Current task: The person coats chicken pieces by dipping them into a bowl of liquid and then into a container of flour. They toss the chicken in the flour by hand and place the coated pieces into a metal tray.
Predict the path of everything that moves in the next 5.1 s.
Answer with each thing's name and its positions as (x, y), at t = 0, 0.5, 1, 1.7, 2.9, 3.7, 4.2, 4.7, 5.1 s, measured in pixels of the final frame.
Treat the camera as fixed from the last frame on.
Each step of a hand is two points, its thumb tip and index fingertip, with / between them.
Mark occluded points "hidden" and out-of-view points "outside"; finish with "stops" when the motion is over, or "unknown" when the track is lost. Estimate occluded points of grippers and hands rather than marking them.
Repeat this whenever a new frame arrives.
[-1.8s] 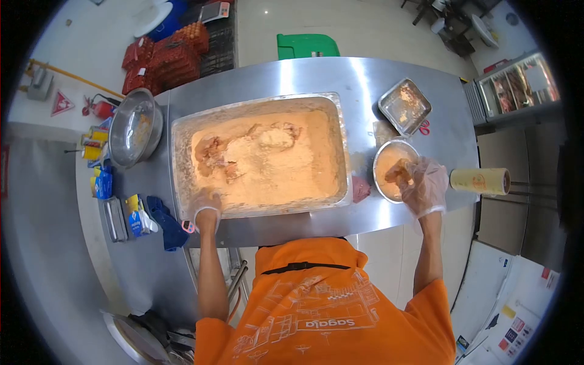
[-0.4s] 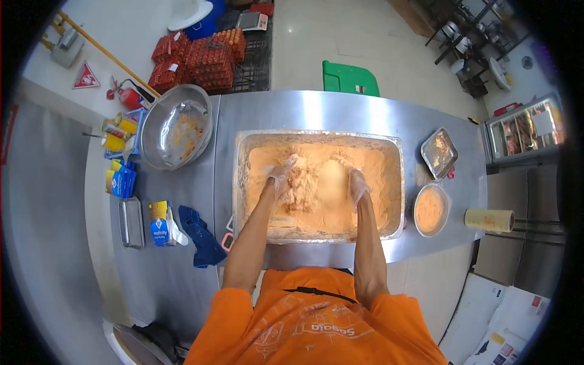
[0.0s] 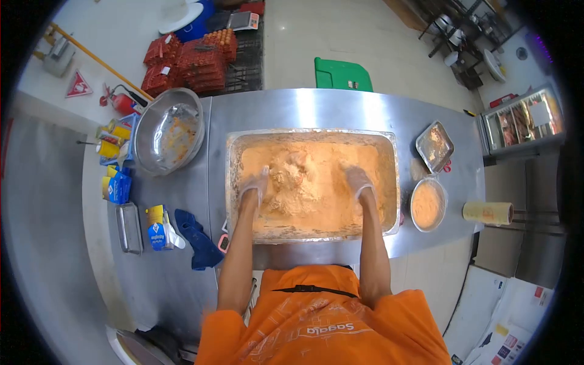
left hand: (265, 168)/(260, 173) (272, 171)/(267, 180) (299, 167)/(284, 176) (283, 157)/(286, 158) (290, 176)/(295, 174) (269, 180)/(279, 181) (285, 173)/(287, 178) (284, 176)/(282, 183) (273, 171)/(274, 174)
right hand: (343, 169)/(345, 170) (323, 178)/(323, 184) (325, 158)/(328, 165) (310, 178)/(311, 173) (325, 174)/(325, 179) (325, 174)/(321, 182) (324, 173)/(318, 184) (320, 159)/(320, 164) (323, 171)/(327, 178)

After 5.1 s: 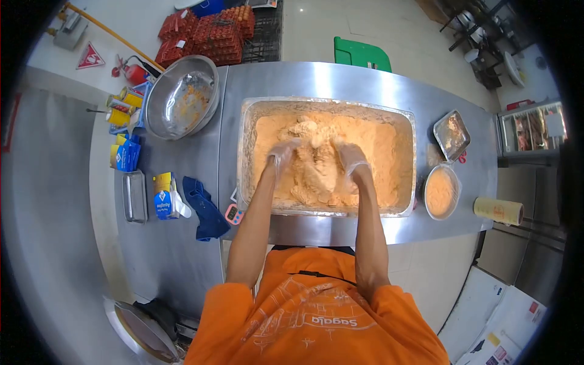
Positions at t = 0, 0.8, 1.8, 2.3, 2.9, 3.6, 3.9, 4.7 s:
left hand: (288, 141)/(288, 145) (302, 144)/(294, 144) (301, 172)/(307, 171) (308, 173)/(311, 173) (299, 149)/(295, 142) (294, 152)/(290, 152) (311, 140)/(313, 145) (312, 135)/(315, 142)
right hand: (339, 144)/(343, 153) (374, 151)/(372, 157) (349, 155)/(344, 164) (335, 171)/(332, 175) (359, 147)/(357, 151) (359, 136)/(356, 141) (340, 152)/(339, 153) (337, 160)/(340, 160)

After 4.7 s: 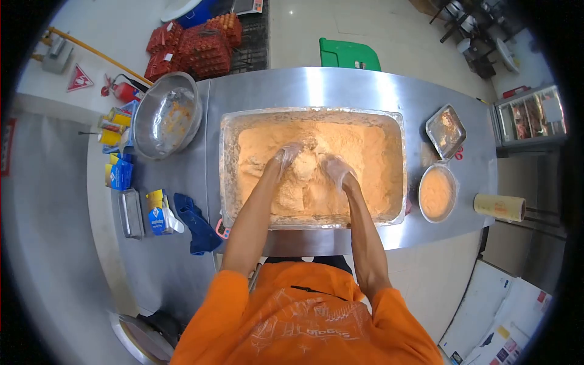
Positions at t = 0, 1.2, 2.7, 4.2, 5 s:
left hand: (296, 144)/(300, 151) (266, 175)/(271, 167) (293, 173)/(303, 172) (288, 159)/(273, 148) (298, 151)/(281, 136)
right hand: (323, 169)/(327, 169) (333, 164)/(331, 167) (337, 181)/(334, 186) (343, 152)/(342, 139) (350, 175)/(355, 164)

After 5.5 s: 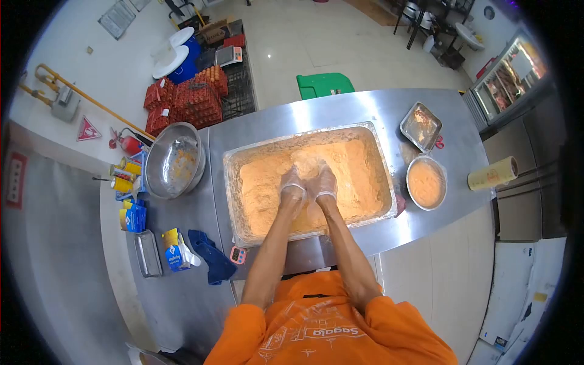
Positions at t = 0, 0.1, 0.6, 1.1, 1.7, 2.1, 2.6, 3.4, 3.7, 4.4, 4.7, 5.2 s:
flour-coated chicken piece: (302, 166) (298, 165) (329, 153) (415, 126) (420, 133) stops
flour-coated chicken piece: (315, 168) (321, 167) (344, 155) (423, 132) (400, 134) (298, 163) (325, 150) (318, 168) (352, 157) (428, 121) stops
flour-coated chicken piece: hidden hidden hidden hidden (312, 169) (296, 182) (303, 180) (305, 165) (313, 158) (420, 119) stops
left hand: (304, 174)/(296, 170) (303, 173)/(293, 168) (342, 154)/(340, 151) (427, 126)/(418, 123) (324, 163)/(315, 166) (308, 187)/(283, 176) (314, 184)/(300, 176) (312, 165)/(306, 165) (313, 158)/(310, 157) (424, 113)/(420, 115) (417, 112)/(417, 115) (295, 178)/(283, 174)
right hand: (316, 172)/(324, 160) (324, 169)/(329, 159) (353, 153)/(354, 140) (429, 134)/(431, 130) (405, 128)/(400, 124) (305, 169)/(312, 163) (315, 155)/(319, 144) (326, 174)/(327, 161) (355, 160)/(356, 148) (435, 121)/(434, 115) (442, 119)/(442, 111) (341, 164)/(340, 160)

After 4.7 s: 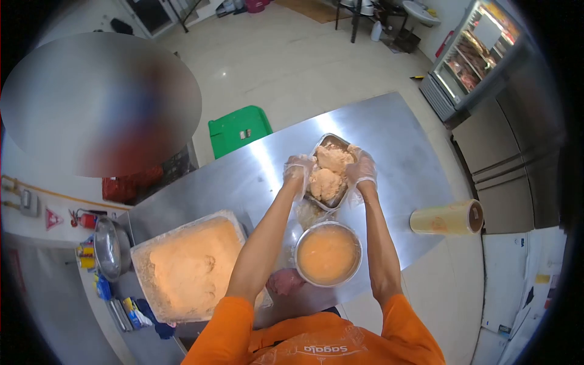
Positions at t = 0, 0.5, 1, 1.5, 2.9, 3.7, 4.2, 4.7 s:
flour-coated chicken piece: hidden hidden hidden hidden hidden (205, 269) (213, 266) (179, 261)
left hand: (311, 162)/(313, 165) (175, 274)/(168, 268) (178, 263)/(174, 253) (181, 267)/(169, 254) unknown
right hand: (350, 163)/(354, 148) (207, 260)/(209, 252) (195, 271)/(202, 255) (213, 277)/(216, 258) unknown

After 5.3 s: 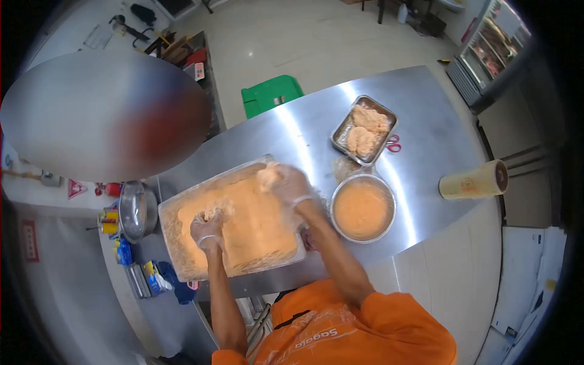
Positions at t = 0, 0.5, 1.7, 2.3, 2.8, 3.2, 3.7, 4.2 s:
flour-coated chicken piece: (215, 212) (360, 122) hidden hidden hidden hidden hidden hidden
flour-coated chicken piece: (269, 177) (380, 123) hidden hidden hidden hidden hidden hidden
flour-coated chicken piece: hidden hidden hidden (209, 228) (208, 223) (225, 219) (356, 120) (370, 110)
flour-coated chicken piece: hidden hidden hidden (237, 238) (214, 220) (243, 199) (378, 111) (401, 122)
left hand: (220, 208)/(214, 210) (362, 131)/(353, 125) (210, 232)/(204, 226) (211, 232)/(205, 225) (213, 226)/(207, 225) (227, 215)/(224, 216) (358, 126)/(350, 118) (387, 121)/(376, 115)
right hand: (270, 180)/(272, 170) (387, 131)/(392, 122) (225, 250)/(233, 243) (237, 245)/(242, 238) (221, 223)/(222, 218) (248, 195)/(250, 190) (381, 118)/(382, 109) (397, 127)/(402, 116)

